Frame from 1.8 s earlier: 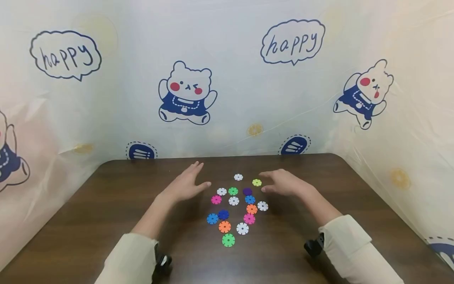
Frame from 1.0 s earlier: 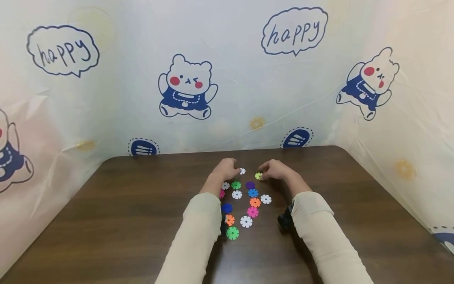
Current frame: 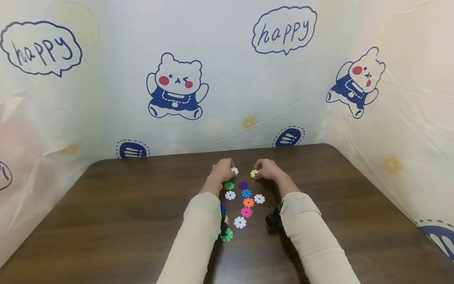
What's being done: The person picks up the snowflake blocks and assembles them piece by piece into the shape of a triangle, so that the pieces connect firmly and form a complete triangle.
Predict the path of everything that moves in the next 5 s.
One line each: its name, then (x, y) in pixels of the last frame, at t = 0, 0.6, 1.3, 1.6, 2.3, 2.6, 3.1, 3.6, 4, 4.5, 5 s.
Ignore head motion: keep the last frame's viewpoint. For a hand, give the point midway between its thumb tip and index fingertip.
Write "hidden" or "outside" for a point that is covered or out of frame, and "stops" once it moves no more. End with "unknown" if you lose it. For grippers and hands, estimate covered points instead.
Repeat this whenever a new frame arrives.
white snowflake block: (234, 171) (234, 166) (229, 175) (227, 178) (225, 183) (225, 183) (222, 180) (217, 178) (215, 177) (213, 179) (217, 181)
yellow snowflake block: (255, 174) (249, 168) (237, 172) (236, 174) (234, 179) (233, 179) (230, 177) (225, 175) (223, 175) (222, 176) (226, 179)
white snowflake block: (259, 199) (259, 199) (259, 199) (259, 199) (259, 199) (259, 199) (259, 199) (259, 199) (257, 198) (258, 199) (249, 182)
left hand: (228, 171) (226, 165) (221, 177) (219, 180) (218, 188) (219, 189) (214, 185) (209, 184) stops
right hand: (249, 174) (246, 168) (235, 170) (233, 173) (231, 178) (230, 178) (236, 175) (250, 188) (251, 198) (252, 198) (247, 180)

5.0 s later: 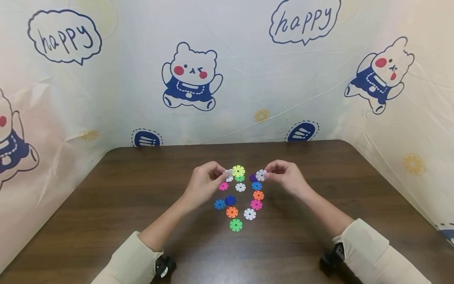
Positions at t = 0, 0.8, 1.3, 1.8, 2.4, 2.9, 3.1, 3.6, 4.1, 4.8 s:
white snowflake block: (230, 173) (234, 177) (234, 177) (234, 175) (226, 167) (219, 162) (220, 163) stops
yellow snowflake block: (238, 171) (243, 176) (243, 175) (241, 174) (236, 166) (228, 159) (230, 161) stops
white snowflake block: (261, 175) (256, 174) (255, 175) (253, 174) (246, 164) (239, 157) (240, 158) (240, 160) stops
left hand: (221, 177) (225, 181) (226, 180) (225, 178) (219, 171) (211, 164) (212, 166) (213, 167) stops
right hand: (259, 174) (254, 173) (252, 175) (248, 175) (249, 176) (250, 185) stops

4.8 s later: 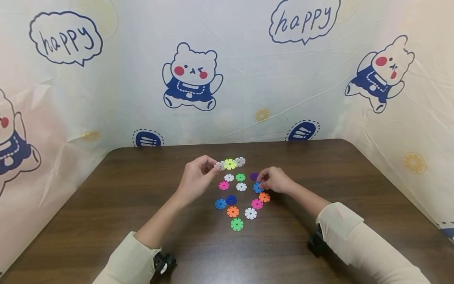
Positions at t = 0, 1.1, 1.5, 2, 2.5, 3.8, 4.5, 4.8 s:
white snowflake block: (220, 166) (225, 171) (226, 171) (227, 170) (228, 172) (228, 171) (217, 163) (212, 158)
yellow snowflake block: (230, 164) (234, 170) (235, 169) (237, 170) (237, 170) (235, 170) (226, 162) (221, 156)
white snowflake block: (240, 162) (244, 168) (244, 169) (246, 168) (247, 168) (244, 170) (236, 160) (231, 154)
light blue snowflake block: (258, 188) (254, 167) (253, 167) (255, 166) (255, 167) (250, 170) (244, 158) (240, 152)
left hand: (213, 169) (217, 174) (218, 174) (220, 175) (220, 176) (220, 175) (211, 166) (206, 162)
right hand: (252, 185) (251, 166) (250, 167) (251, 167) (250, 168) (246, 172) (252, 172) (252, 171)

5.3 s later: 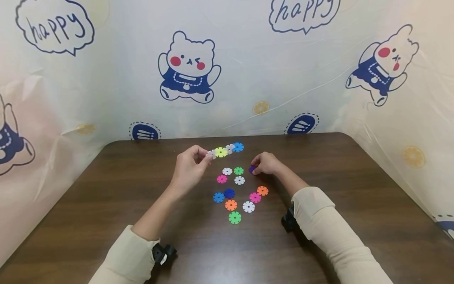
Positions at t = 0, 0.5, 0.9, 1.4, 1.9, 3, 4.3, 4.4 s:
white snowflake block: (211, 155) (211, 156) (210, 158) (213, 159) (214, 160) (213, 162) (220, 170) (217, 167)
yellow snowflake block: (221, 152) (221, 154) (220, 155) (223, 158) (224, 158) (223, 161) (229, 166) (227, 164)
white snowflake block: (230, 149) (230, 151) (230, 153) (232, 156) (233, 156) (233, 159) stops
light blue snowflake block: (238, 147) (238, 149) (238, 151) (240, 154) (242, 156) (241, 158) (244, 153) (244, 153)
purple snowflake block: (253, 170) (254, 169) (255, 162) (254, 151) (252, 152) (251, 156) (253, 149) (254, 150)
left hand: (205, 158) (205, 159) (204, 161) (205, 162) (206, 163) (206, 164) (213, 173) (212, 170)
right hand: (246, 169) (248, 167) (250, 160) (253, 150) (251, 151) (248, 156) (250, 150) (251, 149)

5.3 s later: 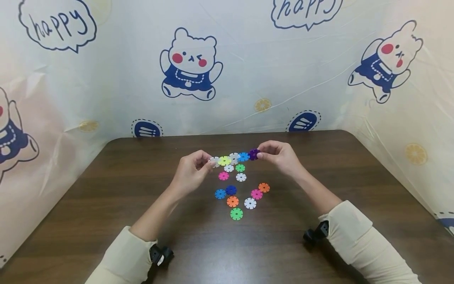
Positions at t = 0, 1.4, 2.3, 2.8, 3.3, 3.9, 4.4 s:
white snowflake block: (215, 162) (216, 144) (203, 142) (198, 148) (198, 148) (204, 146) (201, 146)
yellow snowflake block: (225, 161) (226, 145) (214, 143) (209, 149) (210, 149) stops
white snowflake block: (235, 159) (235, 145) (226, 143) (220, 148) stops
light blue snowflake block: (243, 157) (245, 147) (236, 145) (230, 148) (231, 149) stops
purple snowflake block: (254, 155) (256, 148) (246, 146) (242, 150) (242, 151) (247, 155) (245, 151)
left hand: (208, 164) (207, 152) (229, 145) (228, 145) (228, 147) stops
right hand: (251, 153) (252, 148) (243, 146) (240, 149) (240, 152) (244, 153) (242, 150)

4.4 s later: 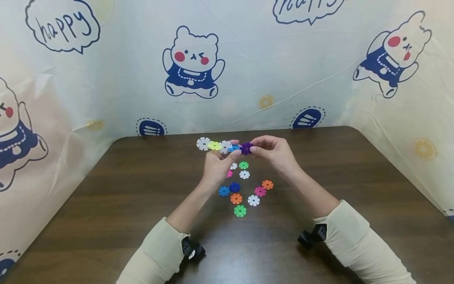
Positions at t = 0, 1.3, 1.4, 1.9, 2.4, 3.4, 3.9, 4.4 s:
white snowflake block: (204, 144) (204, 142) (205, 143) (203, 144) (211, 143) (190, 137) (193, 139) (199, 142)
yellow snowflake block: (215, 146) (215, 144) (216, 145) (215, 144) (222, 148) (202, 139) (205, 140) (211, 144)
white snowflake block: (226, 147) (226, 144) (227, 146) (226, 144) (232, 151) (213, 142) (217, 139) (222, 144)
light blue snowflake block: (236, 148) (236, 146) (237, 147) (236, 145) (240, 154) (223, 143) (228, 141) (232, 145)
purple snowflake block: (247, 148) (247, 148) (248, 148) (247, 147) (251, 154) (250, 144) (249, 139) (244, 144)
left hand: (234, 146) (234, 144) (235, 146) (235, 144) (238, 155) (223, 142) (226, 137) (231, 141)

